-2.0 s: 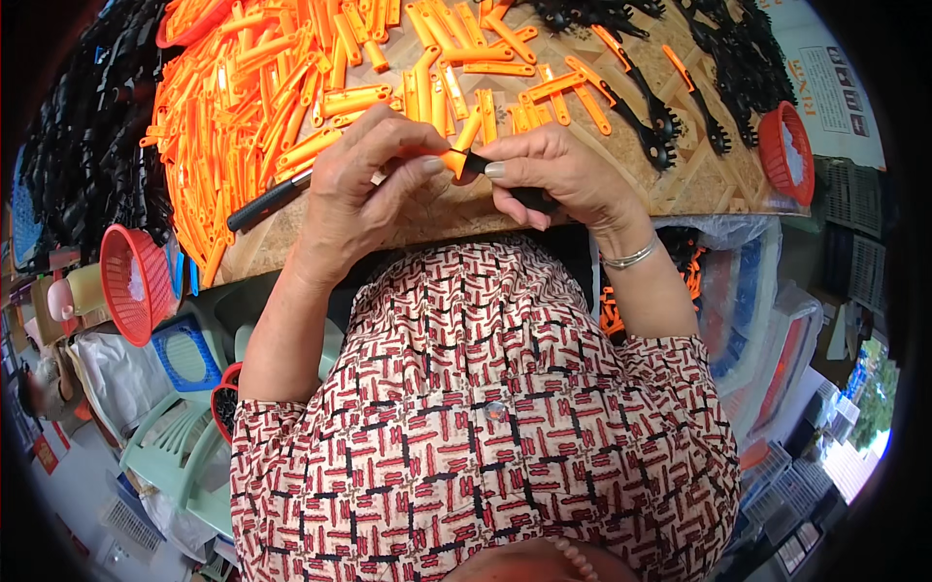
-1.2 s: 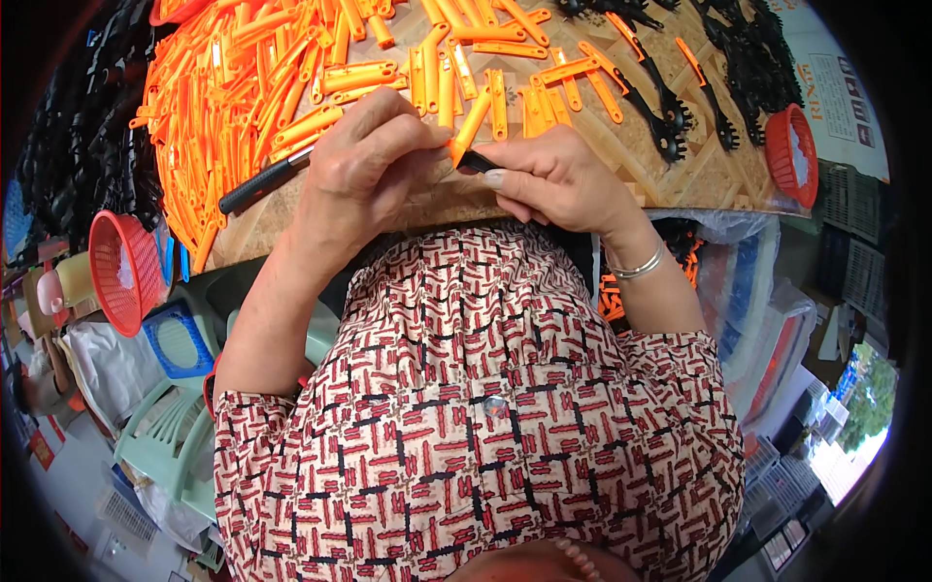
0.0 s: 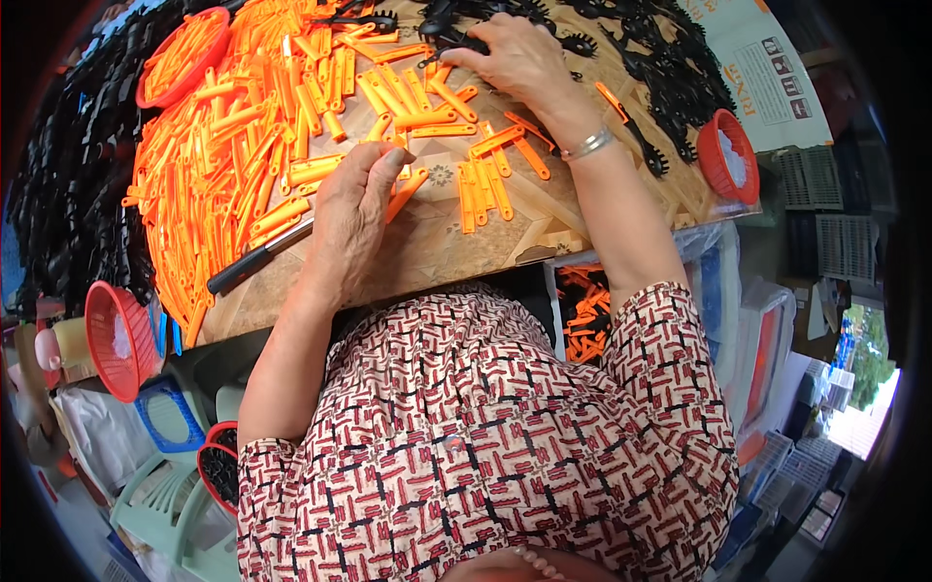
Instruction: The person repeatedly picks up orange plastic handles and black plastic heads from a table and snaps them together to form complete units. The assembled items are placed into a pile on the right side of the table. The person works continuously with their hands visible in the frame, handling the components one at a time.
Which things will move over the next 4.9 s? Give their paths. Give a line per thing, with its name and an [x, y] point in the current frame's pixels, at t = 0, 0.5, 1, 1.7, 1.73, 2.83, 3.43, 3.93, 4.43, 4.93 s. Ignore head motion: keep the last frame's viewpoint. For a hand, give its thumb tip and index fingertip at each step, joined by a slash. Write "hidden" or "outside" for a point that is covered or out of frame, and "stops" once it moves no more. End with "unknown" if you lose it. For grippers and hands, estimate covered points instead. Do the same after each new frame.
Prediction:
black plastic spork head: [469, 44] [496, 63] [471, 94] [419, 176] [420, 178] [510, 204] [584, 159] hidden hidden hidden
orange plastic handle: [390, 150] [397, 150] [377, 154] [340, 195] [341, 196] [439, 197] hidden hidden hidden hidden
black plastic spork head: hidden hidden [417, 83] [417, 83] [417, 83] [417, 83] [417, 83] [417, 83] [417, 66] [449, 179]
orange plastic handle: hidden hidden hidden hidden hidden hidden hidden [446, 143] [392, 164] [367, 176]
left hand: [399, 157]/[402, 159] [400, 159]/[401, 144] [383, 157]/[385, 141] [361, 194]/[358, 176] [358, 196]/[356, 178] [397, 215]/[401, 186] [444, 186]/[425, 172] [451, 154]/[434, 151] [395, 163]/[407, 185] [373, 188]/[375, 159]
right hand: [461, 48]/[479, 38] [487, 43]/[466, 46] [455, 80]/[438, 84] [412, 171]/[418, 179] [411, 174]/[420, 184] [484, 203]/[498, 199] [507, 163]/[514, 155] [502, 47]/[508, 43] [419, 70]/[420, 64] [431, 174]/[423, 181]

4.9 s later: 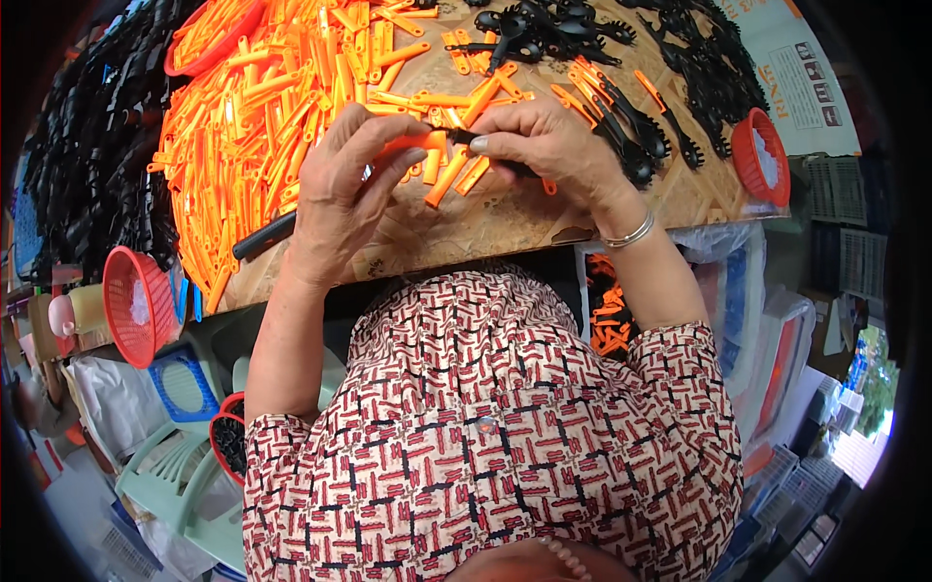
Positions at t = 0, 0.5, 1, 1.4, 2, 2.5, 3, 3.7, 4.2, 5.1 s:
black plastic spork head: [492, 150] [484, 197] [487, 192] [488, 194] [488, 204] [639, 111] hidden hidden hidden hidden
orange plastic handle: [408, 143] [424, 172] [416, 184] [414, 182] [429, 188] [600, 73] hidden hidden hidden hidden
black plastic spork head: hidden hidden hidden hidden hidden hidden [499, 52] [545, 94] [489, 176] [484, 200]
orange plastic handle: hidden hidden hidden hidden hidden hidden hidden [462, 170] [424, 156] [433, 179]
left hand: [413, 155]/[417, 125] [424, 186]/[428, 158] [416, 192]/[421, 171] [407, 193]/[415, 170] [425, 197]/[433, 178] [423, 186]/[459, 166] [446, 180]/[460, 160] [445, 173]/[453, 161] [409, 167]/[415, 140] [416, 194]/[432, 173]
right hand: [472, 146]/[462, 153] [456, 192]/[461, 205] [459, 188]/[461, 205] [459, 191]/[462, 209] [477, 217]/[466, 214] [634, 109]/[646, 99] [516, 53]/[489, 36] [533, 73]/[502, 77] [460, 168]/[458, 188] [468, 208]/[485, 202]

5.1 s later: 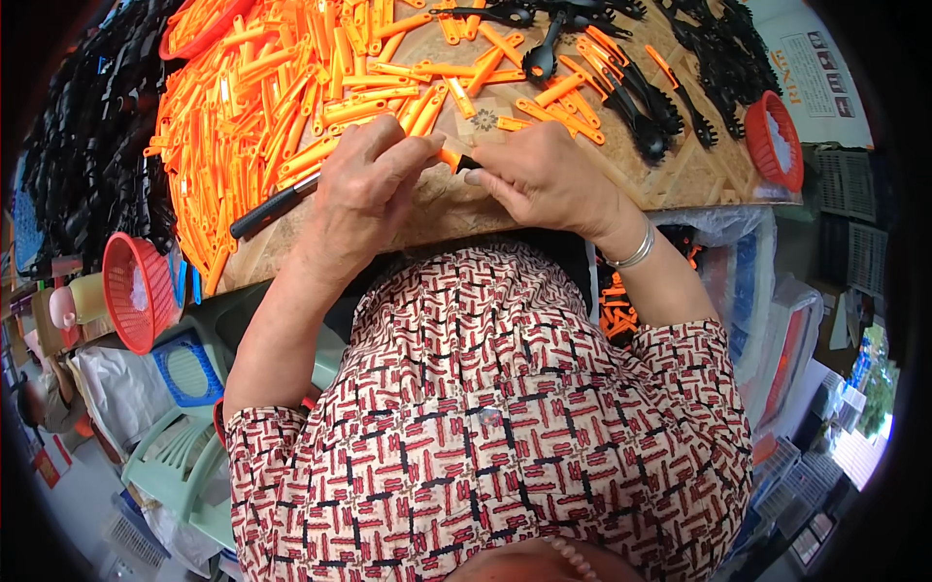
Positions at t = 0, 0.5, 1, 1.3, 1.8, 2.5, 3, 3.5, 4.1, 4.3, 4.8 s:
black plastic spork head: [488, 172] [504, 179] [509, 202] [495, 196] [547, 173] [651, 95] hidden hidden hidden hidden hidden
orange plastic handle: [434, 150] [446, 158] [448, 174] [442, 175] [480, 146] hidden hidden hidden hidden hidden hidden
black plastic spork head: [488, 13] [488, 13] [488, 13] [488, 13] [488, 13] [488, 13] [488, 13] [492, 12] [473, 36] [476, 84] [482, 114]
orange plastic handle: hidden hidden hidden hidden hidden hidden hidden [465, 86] [404, 74] [403, 83] [414, 100]
left hand: [417, 166]/[433, 144] [431, 170]/[437, 150] [442, 188]/[453, 169] [431, 192]/[445, 164] [444, 164]/[438, 126] [440, 114]/[460, 100] [398, 103]/[422, 79] [463, 92]/[469, 76] [412, 81]/[407, 64] [414, 90]/[415, 69] [413, 108]/[418, 91]
right hand: [471, 181]/[490, 175] [480, 179]/[492, 202] [481, 199]/[488, 218] [475, 203]/[497, 201] [520, 162]/[517, 153] [619, 102]/[623, 82] [540, 123]/[537, 102] [535, 8]/outside [461, 37]/[462, 44] [460, 77]/[456, 87] [456, 109]/[459, 119]

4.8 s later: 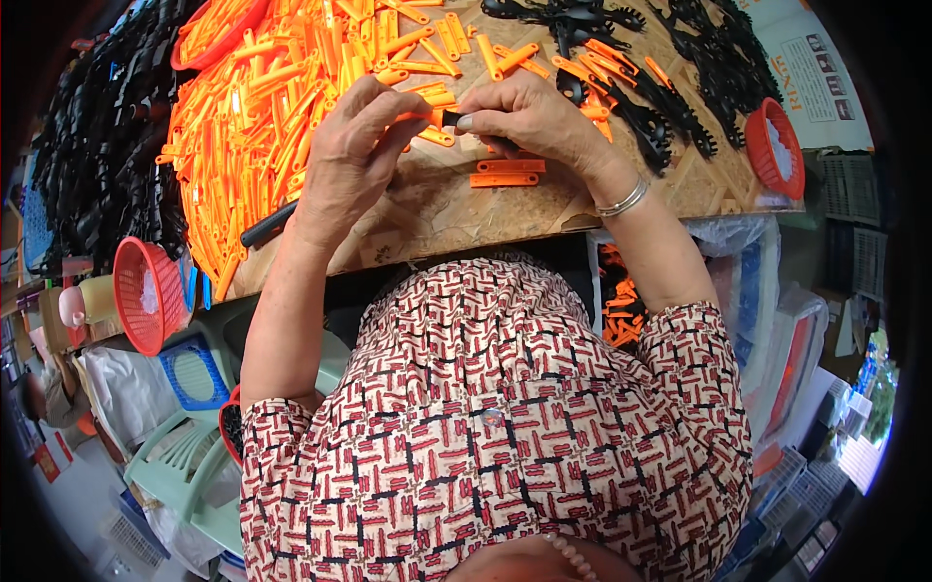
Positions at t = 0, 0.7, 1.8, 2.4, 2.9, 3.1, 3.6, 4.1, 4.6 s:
black plastic spork head: [484, 129] [469, 155] [652, 96] hidden hidden hidden hidden hidden hidden
orange plastic handle: [418, 116] [424, 136] hidden hidden hidden hidden hidden hidden hidden
left hand: [417, 124]/[421, 108] [417, 151]/[419, 139] [604, 166]/[612, 119] [403, 135]/[392, 120] [377, 75]/[391, 54] [411, 53]/[405, 33] [362, 116]/[364, 87] [496, 99]/[503, 56] [356, 74]/[348, 59]
right hand: [458, 125]/[462, 134] [465, 155]/[479, 149] [627, 101]/[631, 83] [631, 101]/[640, 74] [424, 212]/[417, 169] [429, 201]/[422, 157] [516, 130]/[518, 105] [488, 163]/[486, 131] [483, 170]/[485, 141]

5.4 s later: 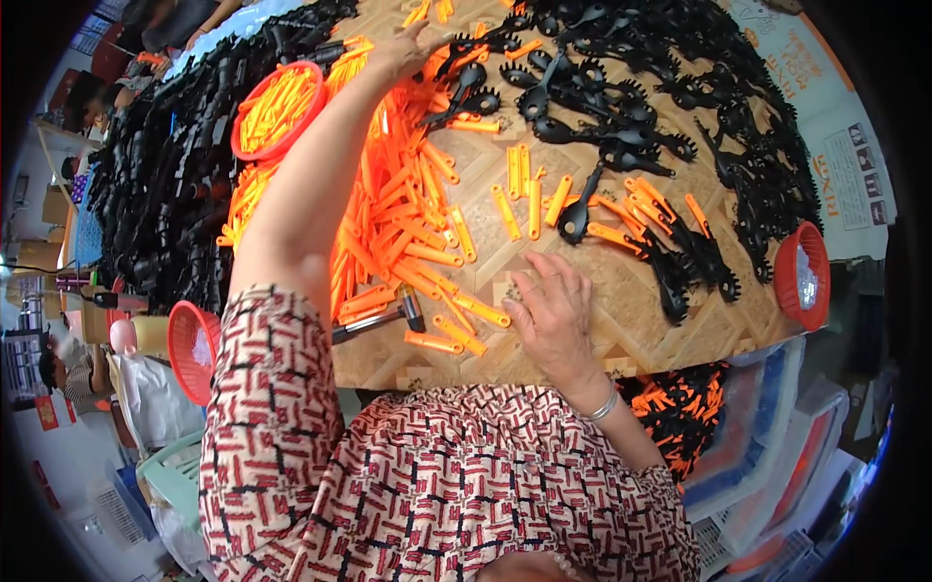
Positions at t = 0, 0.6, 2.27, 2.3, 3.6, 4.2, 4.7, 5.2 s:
black plastic spork head: hidden [525, 251] [543, 230] [552, 226] [590, 260] [579, 261] [569, 266] [555, 276]
orange plastic handle: hidden hidden hidden hidden hidden hidden [529, 211] [531, 258]
left hand: [448, 49]/[441, 29] [535, 222]/[556, 201] [514, 184]/[494, 172] [517, 183]/[496, 172] [532, 172]/[530, 156] [532, 187]/[524, 171] [535, 214]/[536, 207] [530, 259]/[536, 252]
right hand: [510, 307]/[519, 276] [531, 288]/[544, 267] [540, 265]/[538, 239] [552, 255]/[551, 231] [598, 250]/[575, 240] [583, 253]/[563, 245] [569, 260]/[551, 253] [552, 272]/[537, 257]

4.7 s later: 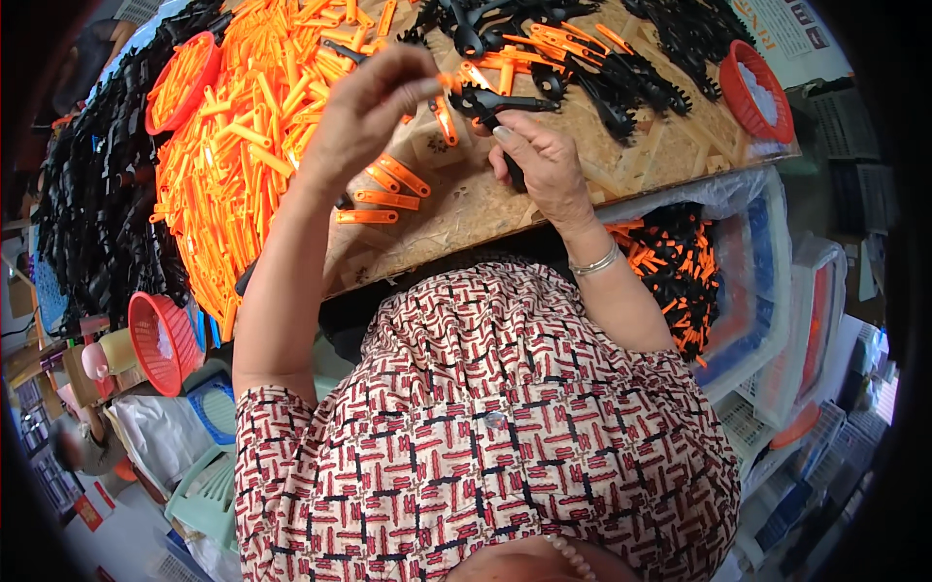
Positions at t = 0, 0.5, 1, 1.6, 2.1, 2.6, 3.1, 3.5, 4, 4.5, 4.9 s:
black plastic spork head: [499, 140] [487, 155] [483, 167] [561, 110] hidden hidden hidden hidden hidden hidden hidden
orange plastic handle: [425, 86] [442, 133] [446, 143] [492, 66] [537, 31] hidden hidden hidden hidden hidden hidden
black plastic spork head: hidden hidden hidden hidden hidden [485, 40] [511, 38] [513, 46] [501, 63] [476, 96] [451, 155]
orange plastic handle: hidden hidden hidden hidden hidden hidden hidden [348, 9] [315, 47] [373, 90] [368, 151]
black plastic spork head: [354, 55] [354, 55] [354, 55] [354, 55] [354, 55] [352, 66] [382, 69] [382, 69] [382, 69] hidden hidden
black plastic spork head: hidden [421, 58] [421, 58] [421, 58] [405, 56] [401, 49] [394, 39] [394, 39] hidden hidden hidden
left hand: [433, 86]/[433, 79] [441, 134]/[446, 124] [444, 146]/[448, 136] [393, 69]/[399, 54] [422, 81]/[397, 92] [363, 47]/[364, 30] [362, 29]/[363, 23] [362, 18]/[343, 23] [318, 33]/[327, 49] [374, 101]/[373, 79] [371, 159]/[373, 136]
right hand: [497, 132]/[475, 132] [481, 150]/[459, 140] [475, 160]/[456, 150] [538, 114]/[534, 105] [503, 89]/[494, 56] [488, 51]/[475, 32] [537, 37]/[513, 29] [531, 31]/[508, 39] [500, 46]/[503, 62] [454, 76]/[434, 88] [435, 148]/[424, 159]

